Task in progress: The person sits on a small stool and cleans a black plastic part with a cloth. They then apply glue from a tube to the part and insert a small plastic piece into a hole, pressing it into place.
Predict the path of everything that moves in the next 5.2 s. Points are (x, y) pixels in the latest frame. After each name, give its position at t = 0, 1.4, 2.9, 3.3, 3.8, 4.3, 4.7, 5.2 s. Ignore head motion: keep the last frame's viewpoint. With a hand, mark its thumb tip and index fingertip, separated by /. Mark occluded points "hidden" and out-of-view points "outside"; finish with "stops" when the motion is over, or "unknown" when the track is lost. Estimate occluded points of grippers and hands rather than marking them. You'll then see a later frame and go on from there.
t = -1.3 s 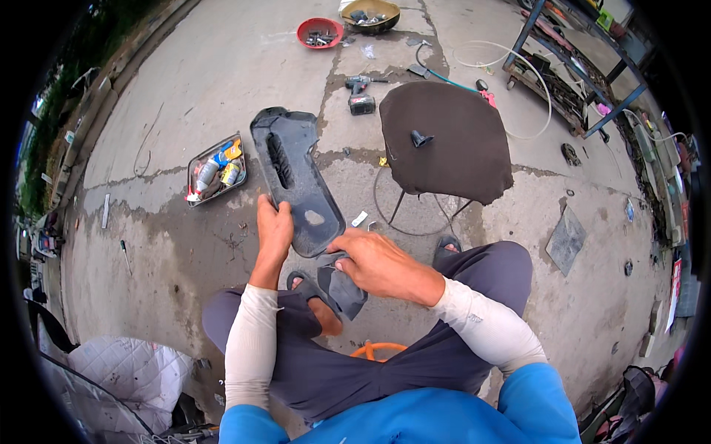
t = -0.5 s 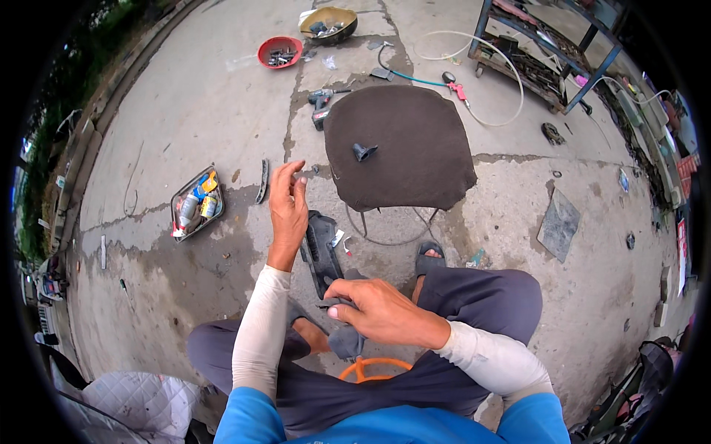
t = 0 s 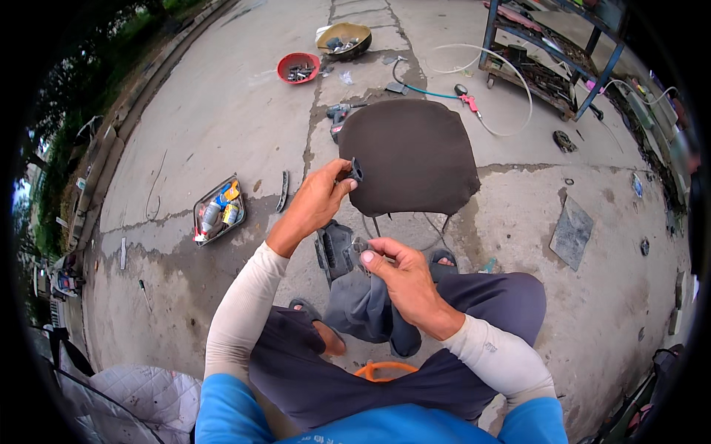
large black plastic cover: (336, 250) (336, 250) (336, 250) (336, 250) (336, 250) (336, 250) (340, 259) (301, 252)
small black plastic spout piece: (355, 171) (293, 268) (272, 262) (289, 266) (300, 263) (252, 261) (245, 273) (261, 270)
grey cloth: (367, 309) (296, 283) (301, 281) (287, 286) (306, 291) (422, 331) (415, 333) (415, 333)
left hand: (352, 183)/(349, 169) (291, 264)/(310, 271) (264, 259)/(289, 265) (286, 259)/(306, 266) (302, 269)/(310, 263) (264, 270)/(256, 256) (257, 283)/(244, 270) (267, 281)/(261, 267)
right hand: (361, 257)/(354, 254) (308, 264)/(298, 252) (320, 258)/(311, 245) (305, 264)/(292, 255) (321, 260)/(319, 253) (399, 309)/(403, 301) (366, 282)/(374, 272) (334, 268)/(337, 261)

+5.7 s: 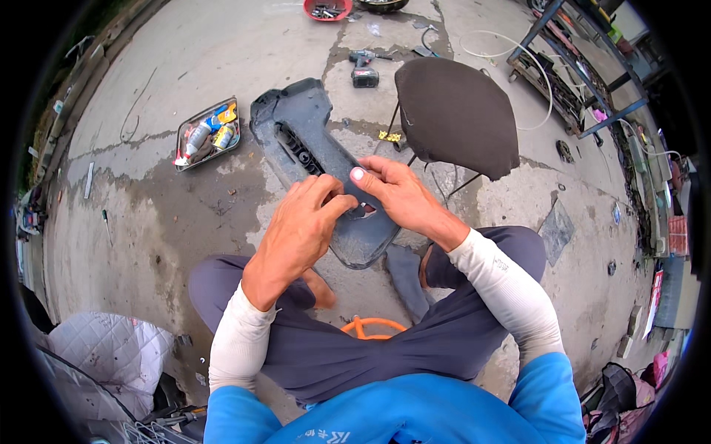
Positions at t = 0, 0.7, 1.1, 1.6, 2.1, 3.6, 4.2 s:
large black plastic cover: (318, 161) (189, 133) (280, 123) (344, 136) (338, 128) (370, 111) (358, 108)
left hand: (328, 218)/(347, 203) (212, 214)/(211, 186) (301, 195)/(320, 172) (363, 207)/(378, 184) (347, 204)/(361, 178) (377, 191)/(351, 158) (360, 207)/(363, 190)
right hand: (351, 173)/(350, 169) (223, 174)/(240, 172) (325, 140)/(327, 142) (389, 153)/(375, 152) (380, 190)/(372, 158) (393, 187)/(396, 144) (394, 191)/(397, 142)

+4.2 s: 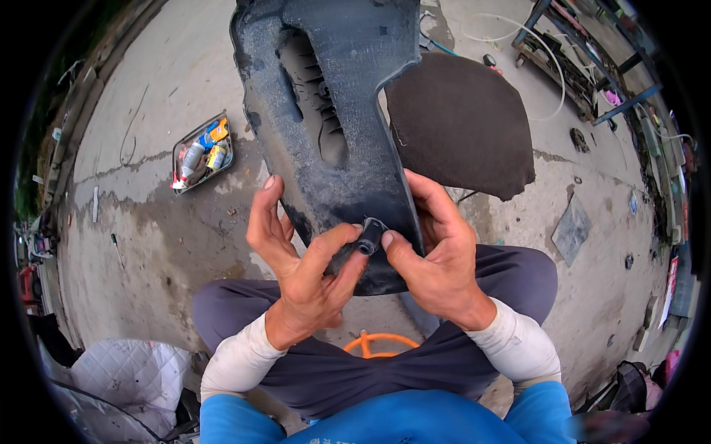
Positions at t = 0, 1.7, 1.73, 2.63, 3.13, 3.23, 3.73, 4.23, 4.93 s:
large black plastic cover: (339, 133) (426, 84) (438, 81) (494, 107) (501, 122) (499, 117) (306, 104) (286, 114) (293, 129)
small black plastic spout piece: (370, 236) (383, 226) (384, 228) (398, 234) (393, 230) (387, 225) (371, 213) stops
left hand: (352, 247)/(352, 235) (391, 258)/(316, 249) (391, 257)/(315, 246) (400, 255)/(367, 201) (395, 248)/(366, 204) (391, 247)/(361, 203) (368, 227)/(352, 181) (362, 225)/(344, 167) (358, 221)/(347, 170)
right hand: (389, 234)/(391, 174) (400, 223)/(424, 171) (402, 224)/(425, 172) (407, 216)/(415, 181) (403, 218)/(404, 195) (403, 216)/(402, 195) (393, 218)/(388, 202) (397, 220)/(391, 191) (387, 219)/(389, 188)

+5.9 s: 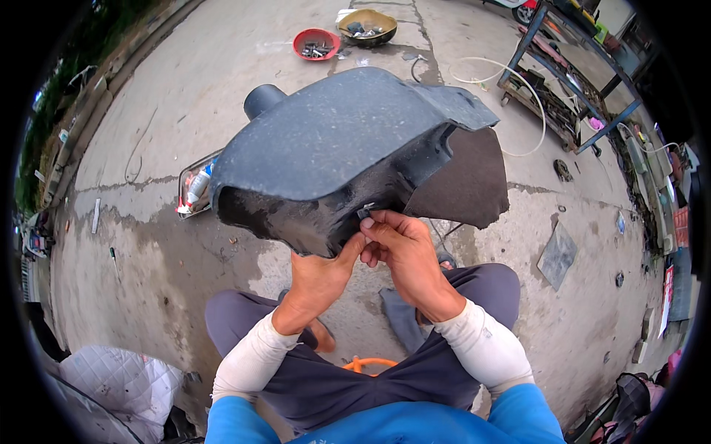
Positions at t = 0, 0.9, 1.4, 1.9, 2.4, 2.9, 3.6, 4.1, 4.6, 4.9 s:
large black plastic cover: (333, 161) (326, 161) (295, 170) (255, 165) (249, 162) (280, 164) (288, 157) (322, 134) (357, 133) (333, 137)
small black plastic spout piece: (364, 214) (353, 224) (359, 215) (354, 216) (339, 210) (354, 225) (364, 223) (378, 228) (378, 220) (373, 221)
left hand: (361, 232)/(361, 225) (347, 230)/(346, 220) (365, 239)/(354, 219) (357, 232)/(348, 216) (341, 221)/(325, 194) (354, 240)/(336, 199) (363, 235)/(349, 204) (379, 246)/(359, 214) (380, 231)/(343, 193) (371, 235)/(339, 193)
right hand: (367, 222)/(358, 229) (363, 216)/(353, 234) (363, 214)/(353, 226) (358, 217)/(347, 232) (377, 239)/(384, 222) (370, 226)/(381, 214) (374, 219)/(388, 222) (381, 220)/(394, 219) (384, 218)/(386, 205) (379, 219)/(390, 216)

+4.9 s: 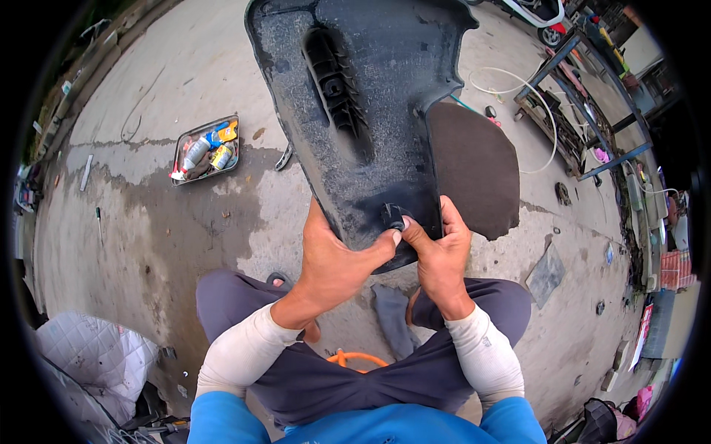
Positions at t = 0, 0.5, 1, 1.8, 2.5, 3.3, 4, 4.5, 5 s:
large black plastic cover: (367, 122) (353, 126) (418, 143) (449, 136) (448, 143) (441, 154) (444, 158) (433, 148) (428, 148)
small black plastic spout piece: (394, 218) (397, 217) (430, 198) (449, 181) (463, 168) (447, 182) (443, 179) (428, 181) (427, 193)
left hand: (393, 232)/(364, 183) (395, 231)/(371, 185) (400, 222)/(364, 153) (468, 204)/(483, 184) (453, 170)/(455, 157) (432, 184)/(433, 173) (425, 180)/(434, 164) (411, 182)/(418, 167) (411, 191)/(420, 174)
right hand: (400, 215)/(411, 215) (404, 220)/(415, 217) (433, 207)/(439, 199) (478, 201)/(481, 189) (482, 201)/(485, 188) (489, 200)/(491, 181) (490, 199)/(499, 175) (470, 185)/(492, 168) (470, 193)/(494, 173)

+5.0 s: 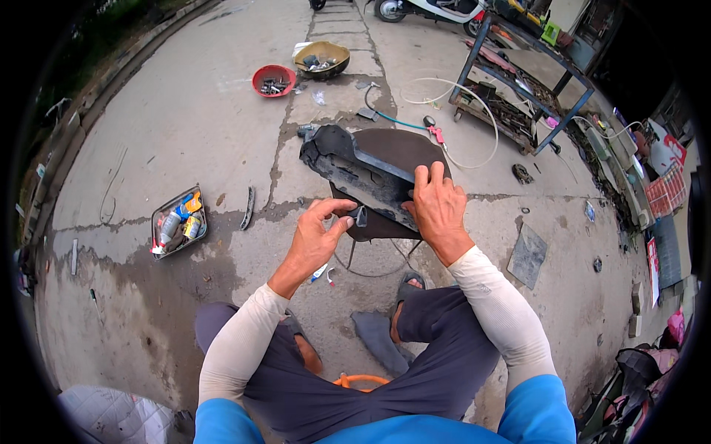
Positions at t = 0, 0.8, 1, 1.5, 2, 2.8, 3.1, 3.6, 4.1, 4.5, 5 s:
large black plastic cover: (358, 175) (418, 179) (430, 191) (403, 177) (284, 239) (298, 291) (297, 295) (299, 294) (318, 292) (323, 298) (321, 299)
small black plastic spout piece: (360, 216) (354, 199) (366, 192) stops
glue tube with red cap: (330, 275) (330, 275) (330, 275) (330, 275) (330, 275) (330, 275) (331, 279) (326, 287) (335, 294) (336, 305) (325, 305)
left hand: (348, 219)/(352, 201) (348, 203)/(351, 193) (357, 197)/(360, 185) (342, 189)/(342, 178) (261, 249)/(262, 253) (284, 298)/(284, 302) (285, 300)/(283, 307) (285, 299)/(283, 302) (307, 299)/(308, 304) (311, 304)/(312, 309) (309, 307)/(305, 307)
right hand: (410, 204)/(424, 178) (461, 199)/(448, 216) (467, 219)/(450, 232) (455, 230)/(431, 223) (350, 262)/(334, 259) (350, 297)/(342, 291) (340, 281)/(334, 275) (337, 289)/(340, 288) (356, 290)/(365, 292) (353, 307)/(355, 314) (342, 308)/(347, 320)

